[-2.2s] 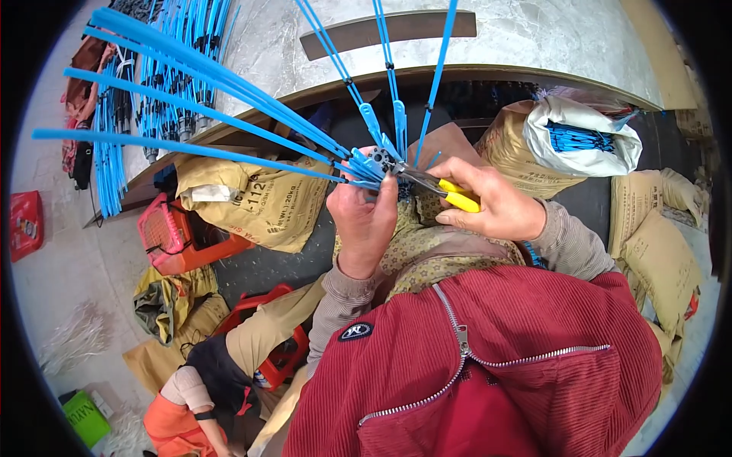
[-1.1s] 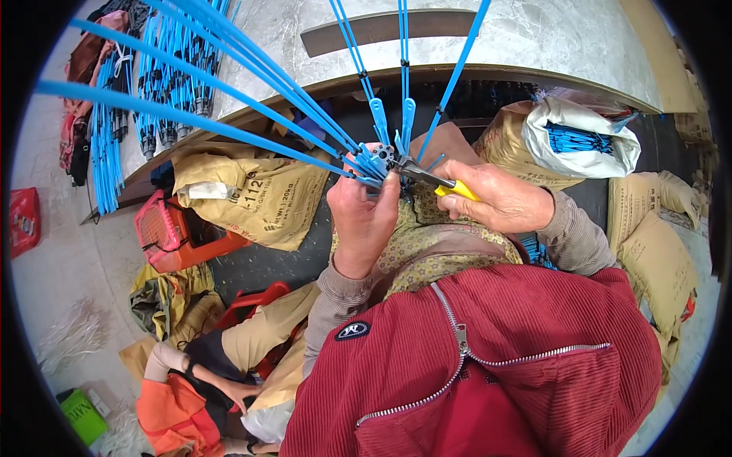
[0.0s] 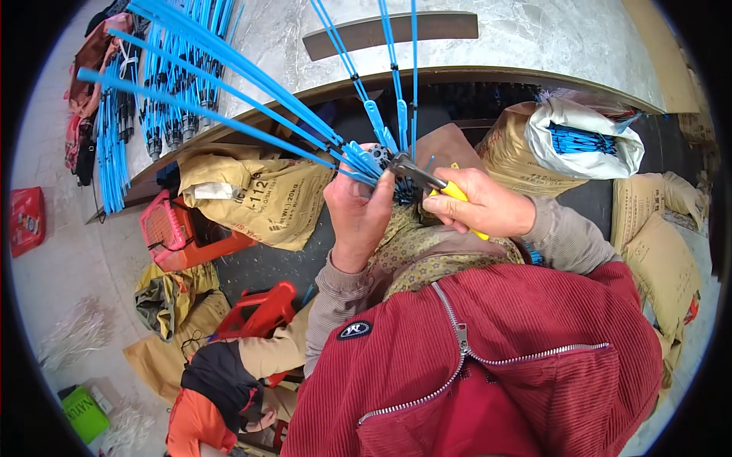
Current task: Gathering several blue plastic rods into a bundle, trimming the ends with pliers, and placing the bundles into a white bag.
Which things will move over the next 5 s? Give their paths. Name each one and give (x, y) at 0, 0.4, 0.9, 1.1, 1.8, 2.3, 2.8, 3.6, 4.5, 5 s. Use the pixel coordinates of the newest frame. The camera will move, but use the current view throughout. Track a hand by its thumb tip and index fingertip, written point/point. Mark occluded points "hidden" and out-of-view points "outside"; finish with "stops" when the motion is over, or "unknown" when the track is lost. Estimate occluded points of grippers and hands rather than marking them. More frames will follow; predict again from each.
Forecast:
blue umbrella rib frame: (375, 158) (375, 158) (374, 157) (361, 154) (357, 158) (346, 148) (321, 113) (208, 34) (198, 33) (196, 29)
yellow-handled pliers: (441, 187) (452, 178) (447, 180) (438, 178) (435, 179) (424, 179) (424, 148) (255, 5) (256, 7) outside
left hand: (390, 171)/(377, 151) (392, 172)/(377, 151) (391, 169)/(378, 153) (385, 166)/(367, 148) (383, 169)/(366, 153) (382, 165)/(367, 152) (354, 151)/(339, 136) (130, 58)/(126, 68) (186, 71)/(150, 66) (177, 62)/(130, 48)
right hand: (426, 203)/(444, 211) (442, 199)/(465, 202) (431, 200)/(459, 201) (421, 199)/(440, 194) (417, 198)/(431, 195) (412, 194)/(426, 190) (405, 172)/(413, 153) (203, 29)/(219, 23) (208, 13)/(237, 17) outside

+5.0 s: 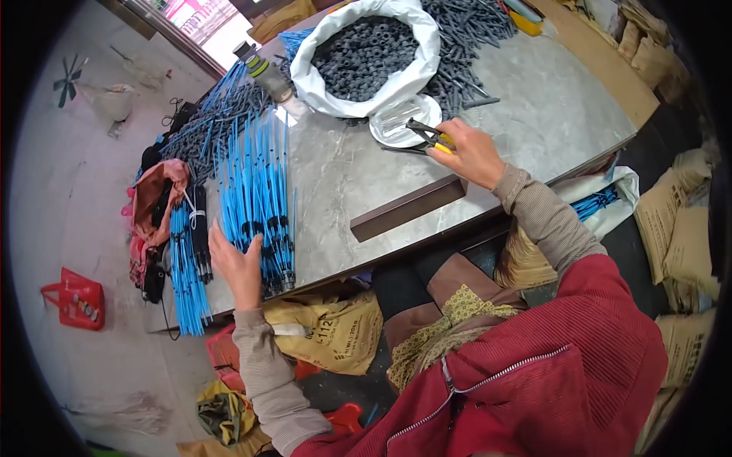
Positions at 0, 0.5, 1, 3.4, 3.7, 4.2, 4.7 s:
yellow-handled pliers: (437, 139) (445, 144) (461, 147) stops
left hand: (256, 235)/(215, 218) (322, 242)/(307, 233) (313, 244)/(309, 239) (405, 337)/(378, 351) (405, 337)/(377, 351) (404, 338)/(376, 351) (414, 338)/(388, 348)
right hand: (434, 152)/(441, 134) (438, 154)/(449, 140) (471, 104)/(469, 102) unknown

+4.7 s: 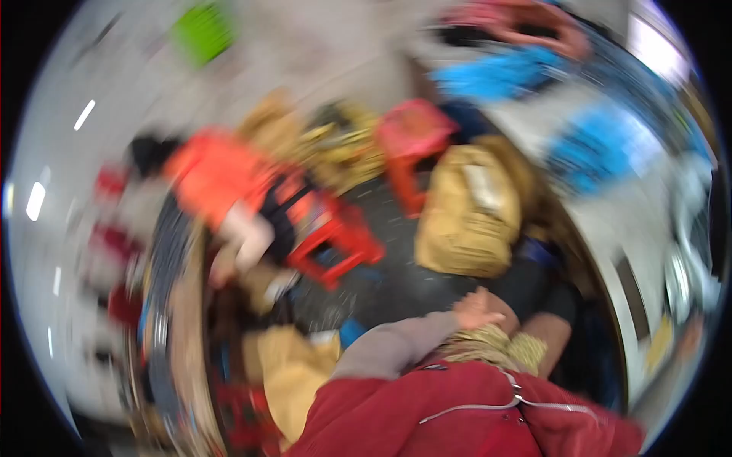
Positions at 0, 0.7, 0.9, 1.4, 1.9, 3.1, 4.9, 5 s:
left hand: (500, 319)/(478, 293) (513, 329)/(492, 298) (523, 330)/(508, 296) (532, 329)/(533, 299) (588, 371)/(594, 373) (618, 372)/(639, 384) outside outside
right hand: (694, 312)/(699, 306) (690, 310)/(690, 312) (689, 306)/(689, 307) (652, 391)/(652, 393) (533, 426)/(529, 426) (551, 403)/(554, 402) outside outside

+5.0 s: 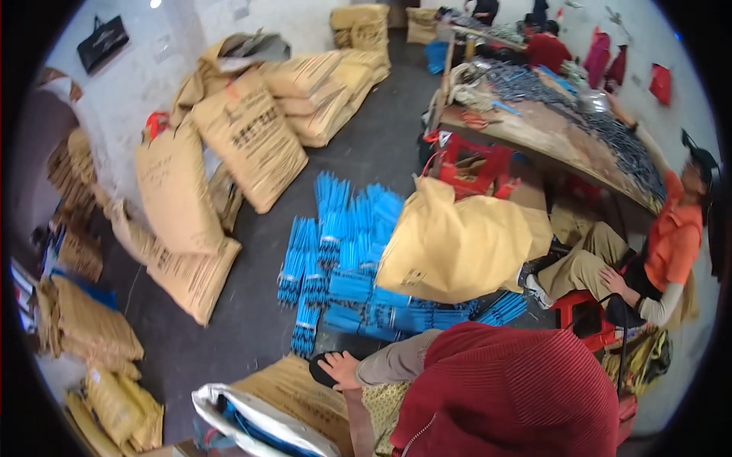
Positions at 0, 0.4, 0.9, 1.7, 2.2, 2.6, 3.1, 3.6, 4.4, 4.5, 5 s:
left hand: (325, 343)/(307, 351) (312, 447)/(317, 451) (312, 448)/(318, 452) (313, 448)/(318, 451) (311, 444)/(314, 447) (304, 435)/(302, 436) (311, 440)/(306, 440) (302, 442)/(287, 446) (274, 450)/(264, 450) (268, 445)/(258, 445) (267, 422)/(251, 431)
right hand: (338, 387)/(321, 359) (348, 387)/(331, 355) (360, 389)/(334, 362) (359, 390)/(333, 365) (359, 388)/(335, 361) (358, 387)/(335, 359) (358, 390)/(335, 362) (356, 377)/(338, 348) (310, 434)/(302, 430) (318, 430)/(313, 426) (310, 431)/(309, 426)

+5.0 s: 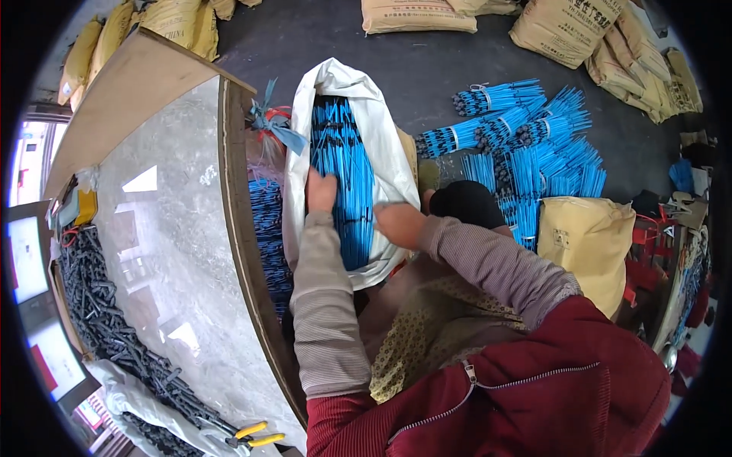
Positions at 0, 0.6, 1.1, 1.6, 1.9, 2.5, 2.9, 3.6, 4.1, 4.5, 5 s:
white-lined brown sack: (352, 171) (356, 178) (366, 200) stops
bundle of blue plastic rods: (343, 177) (343, 177) (355, 183) (360, 182) (356, 179) (388, 169) (359, 180) (338, 168) (361, 182) (353, 190) (359, 189)
left hand: (344, 162)/(312, 149) (332, 186)/(315, 186) (346, 202)/(321, 200) (375, 236)/(325, 211) (385, 231)/(337, 214) (373, 231)/(344, 208) (355, 243)/(350, 222) (361, 201)/(363, 196) (349, 210)/(347, 210) (348, 216)/(347, 221) (340, 215)/(347, 219)
right hand: (384, 223)/(388, 219) (380, 178)/(386, 161) (359, 199)/(372, 210) (358, 214)/(376, 227) (366, 208)/(361, 220) (388, 221)/(385, 220) (352, 208)/(360, 220) (372, 208)/(370, 195) (362, 200)/(359, 207) (351, 213)/(354, 217) (358, 205)/(347, 209)

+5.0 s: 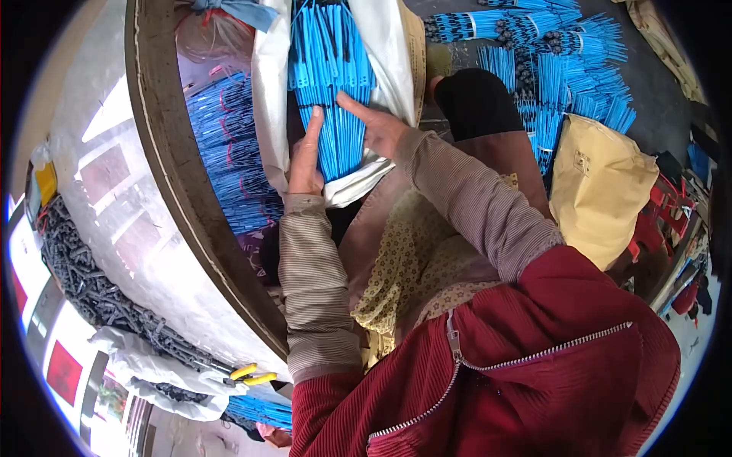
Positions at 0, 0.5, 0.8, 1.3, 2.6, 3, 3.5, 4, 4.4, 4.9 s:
bundle of blue plastic rods: (331, 78) (344, 86) (332, 84) (331, 96) (329, 80) (319, 79) (307, 71) (304, 70) (302, 70) (313, 71)
left hand: (314, 112)/(326, 115) (345, 128)/(346, 134) (352, 136)/(341, 141) (365, 174)/(314, 163) (337, 140)/(333, 136) (352, 134)/(337, 120) (326, 149)/(321, 142) (327, 149)/(323, 146) (319, 155)/(314, 148) (337, 156)/(324, 138)
right hand: (338, 97)/(326, 102) (350, 99)/(332, 103) (336, 128)/(328, 128) (326, 124)/(314, 128) (340, 91)/(315, 106) (331, 99)/(314, 126) (326, 80)/(322, 133) (348, 69)/(321, 107) (354, 61)/(311, 87) (358, 64)/(311, 83)

